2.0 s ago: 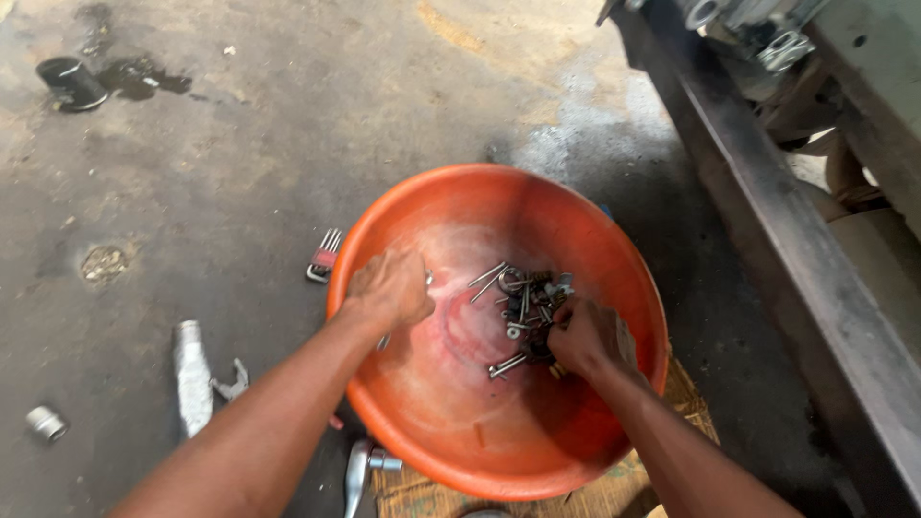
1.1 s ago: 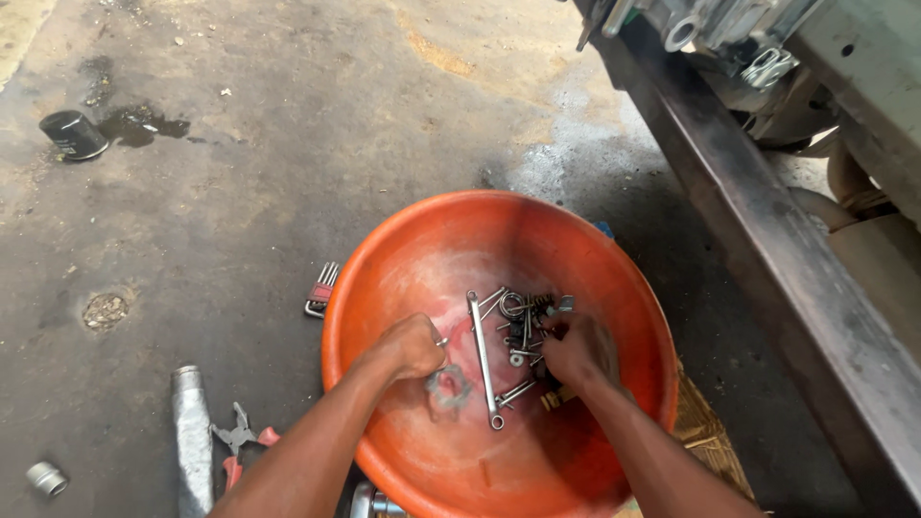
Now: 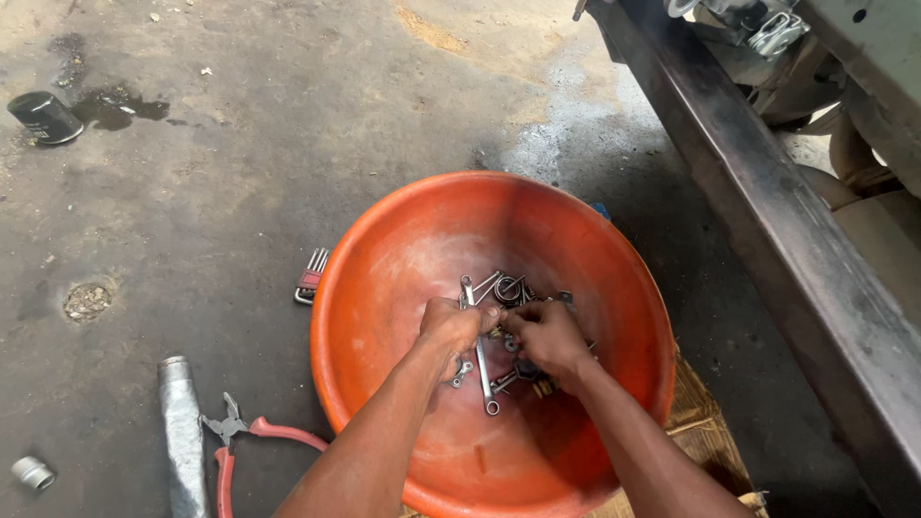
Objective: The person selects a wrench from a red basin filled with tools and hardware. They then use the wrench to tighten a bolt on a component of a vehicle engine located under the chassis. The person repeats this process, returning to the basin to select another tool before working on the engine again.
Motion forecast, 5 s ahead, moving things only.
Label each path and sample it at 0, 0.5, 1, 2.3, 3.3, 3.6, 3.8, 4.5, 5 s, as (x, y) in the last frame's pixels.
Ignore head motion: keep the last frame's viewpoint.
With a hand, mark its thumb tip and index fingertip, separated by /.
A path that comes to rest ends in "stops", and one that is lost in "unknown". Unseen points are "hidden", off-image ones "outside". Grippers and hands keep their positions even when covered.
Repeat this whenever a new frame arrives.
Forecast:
small open-end wrench: (445, 298) (450, 304) hidden (476, 358) (466, 354) (463, 356) (463, 357) (452, 344) (468, 358)
bunch of coil springs: (507, 319) (509, 327) (512, 313) (509, 328) (491, 334) (491, 333) (487, 332) (459, 315) (483, 331)
bunch of long bolts: hidden hidden hidden hidden hidden hidden hidden (540, 329) (514, 312)
silver metal bracket: (561, 301) (561, 301) (561, 301) (561, 301) (561, 301) (561, 308) (561, 313) (561, 328) (554, 352)
left hand: (497, 311)/(493, 322) (491, 304)/(490, 302) (480, 300)/(482, 305) (495, 315)/(500, 315) (464, 310)/(500, 302) (461, 309)/(498, 307) (463, 308)/(498, 306) (458, 285)/(467, 294) (479, 290)/(496, 309)
right hand: (503, 316)/(503, 327) (497, 300)/(484, 303) (523, 305)/(515, 296) (509, 341)/(513, 327) (514, 323)/(500, 317) (531, 312)/(505, 314) (526, 304)/(502, 318) (576, 341)/(582, 323) (512, 299)/(502, 300)

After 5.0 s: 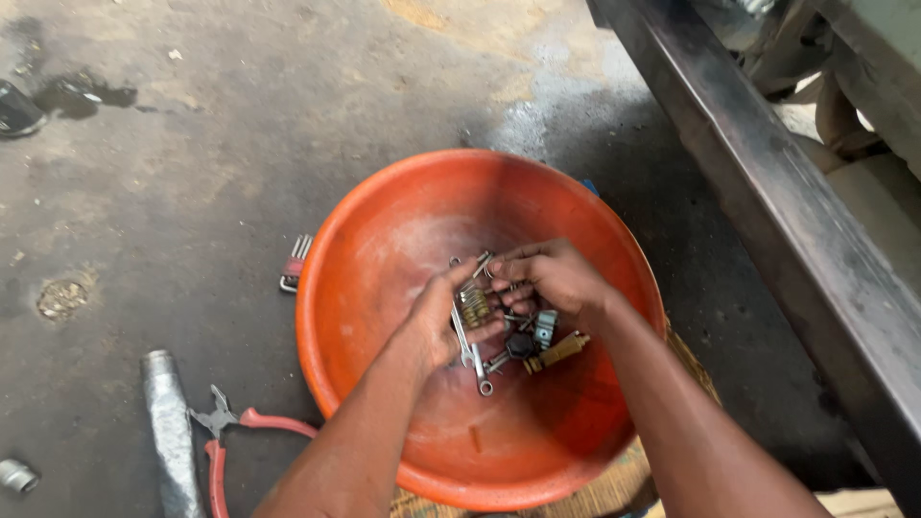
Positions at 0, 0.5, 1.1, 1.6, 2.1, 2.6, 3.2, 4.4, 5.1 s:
small open-end wrench: (460, 332) (476, 335) (465, 348) (451, 353) (475, 334) (497, 362) outside hidden hidden
bunch of coil springs: (475, 305) (485, 312) (478, 324) (471, 323) (492, 305) (505, 332) outside hidden hidden
bunch of long bolts: (507, 285) (507, 294) (508, 304) (538, 276) (526, 299) (534, 325) outside hidden hidden
left hand: (469, 263)/(487, 282) (481, 280)/(498, 286) (495, 287)/(499, 302) (494, 285)/(480, 308) (494, 280)/(510, 279) (521, 296)/(542, 299) outside outside outside
right hand: (503, 271)/(493, 273) (496, 318)/(491, 298) (523, 292)/(505, 292) (545, 269)/(542, 277) (546, 282)/(532, 281) (540, 284)/(531, 305) outside outside outside

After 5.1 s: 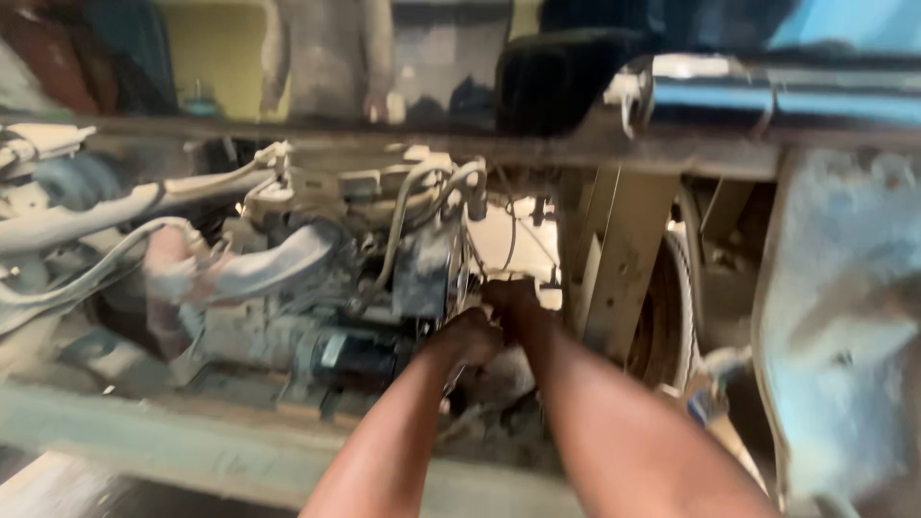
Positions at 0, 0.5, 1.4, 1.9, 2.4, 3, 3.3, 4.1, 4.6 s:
small open-end wrench: hidden hidden (476, 318) (470, 320) (461, 332) (463, 328) stops
left hand: (500, 345)/(494, 351) (493, 363)/(488, 359) (477, 272)/(483, 275) (474, 281)/(481, 283) (465, 294)/(472, 294) (469, 289)/(481, 286) (471, 289)/(481, 294) (467, 289)/(474, 287) (471, 282)/(457, 245)
right hand: (481, 292)/(485, 301) (473, 276)/(488, 281) (466, 268)/(463, 281) (460, 272)/(455, 279) (476, 305)/(472, 292) (471, 274)/(470, 277) (465, 277)/(469, 281) (481, 274)/(481, 278) (481, 268)/(477, 274)

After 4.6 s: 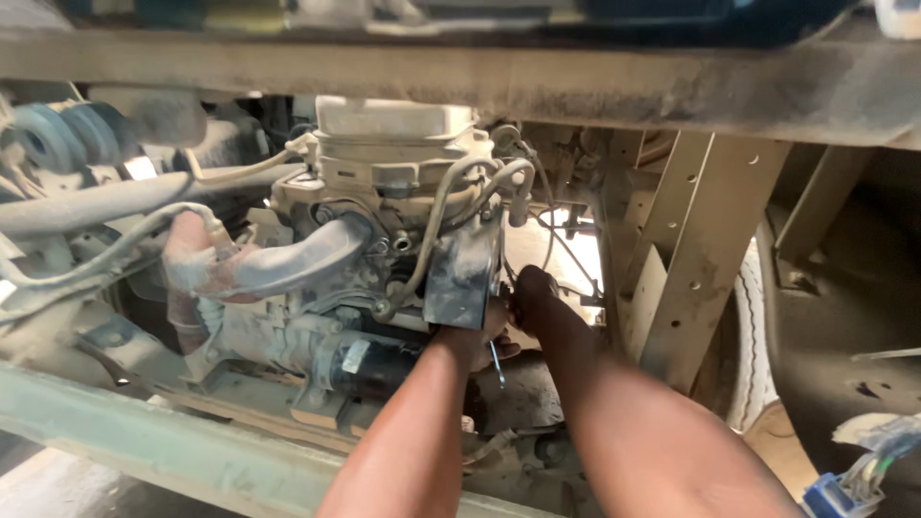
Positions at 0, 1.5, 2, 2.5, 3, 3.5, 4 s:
left hand: (510, 307)/(495, 260) (511, 309)/(513, 297) (510, 307)/(513, 296) (505, 305)/(515, 311) (508, 305)/(522, 314) (506, 303)/(517, 305) (509, 307)/(514, 313)
right hand: (519, 287)/(513, 294) (508, 292)/(508, 304) (509, 302)/(507, 310) (506, 291)/(511, 300) (499, 291)/(501, 301) (501, 291)/(506, 295) (524, 318)/(516, 310)

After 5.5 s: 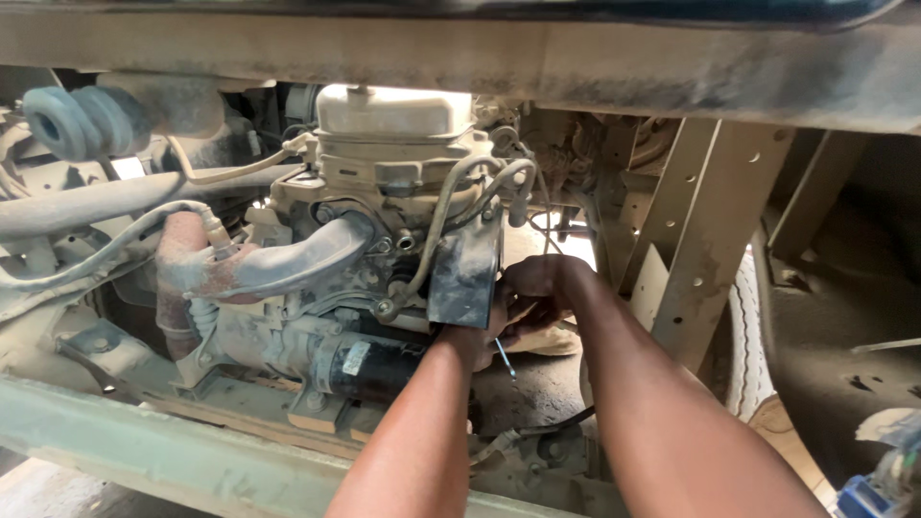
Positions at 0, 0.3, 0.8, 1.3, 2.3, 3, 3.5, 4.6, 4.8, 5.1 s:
small open-end wrench: (504, 355) (494, 363) (495, 367) (499, 357) (506, 355) (490, 366) (490, 368) (483, 368) (480, 370) (483, 380)
left hand: (506, 292)/(509, 291) (500, 271)/(490, 254) (489, 295)/(487, 246) (493, 271)/(487, 222) (511, 305)/(517, 298) (494, 316)/(504, 308) (509, 310)/(516, 310) (514, 321)/(519, 322) (511, 322)/(513, 319) (512, 323)/(512, 321)
right hand: (497, 298)/(501, 312) (487, 317)/(489, 331) (501, 309)/(501, 321) (492, 297)/(492, 310) (517, 263)/(527, 259) (507, 282)/(510, 282) (495, 271)/(498, 278) (491, 272)/(490, 275) (491, 276)/(496, 285) (493, 279)/(496, 285)

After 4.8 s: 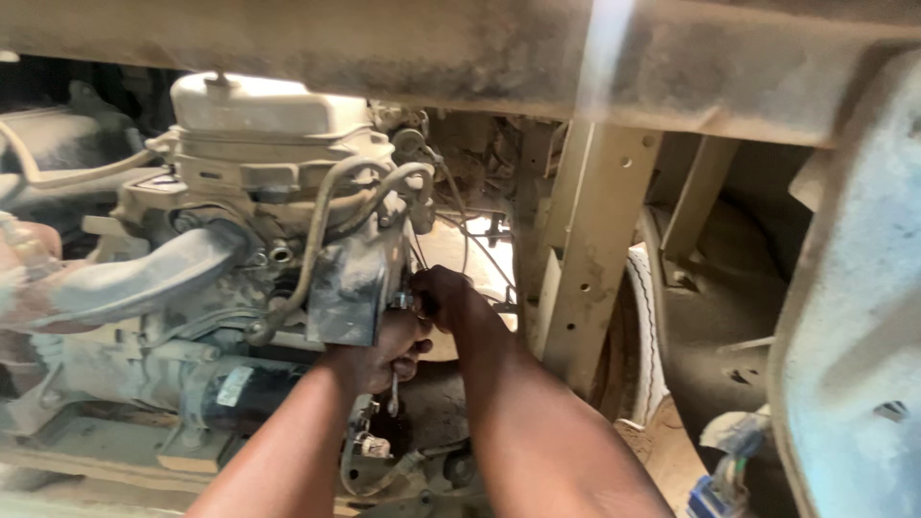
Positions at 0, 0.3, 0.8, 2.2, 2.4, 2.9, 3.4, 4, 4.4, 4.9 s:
small open-end wrench: (394, 380) (398, 390) (404, 388) (402, 383) (404, 381) (408, 379) (416, 371) stops
left hand: (428, 328)/(430, 325) (429, 330)/(429, 328) (429, 331)/(428, 329) (433, 326)/(432, 322) (433, 318)/(433, 319) (419, 302)/(428, 307) (428, 306)/(436, 307) (432, 314)/(434, 318) stops
right hand: (417, 282)/(421, 292) (419, 285)/(421, 291) (422, 281)/(422, 286) (434, 299)/(437, 302) (437, 282)/(439, 286) (454, 286)/(451, 294) (438, 315)/(440, 296) (443, 331)/(441, 296) (429, 280)/(420, 291) (428, 273)/(419, 292)

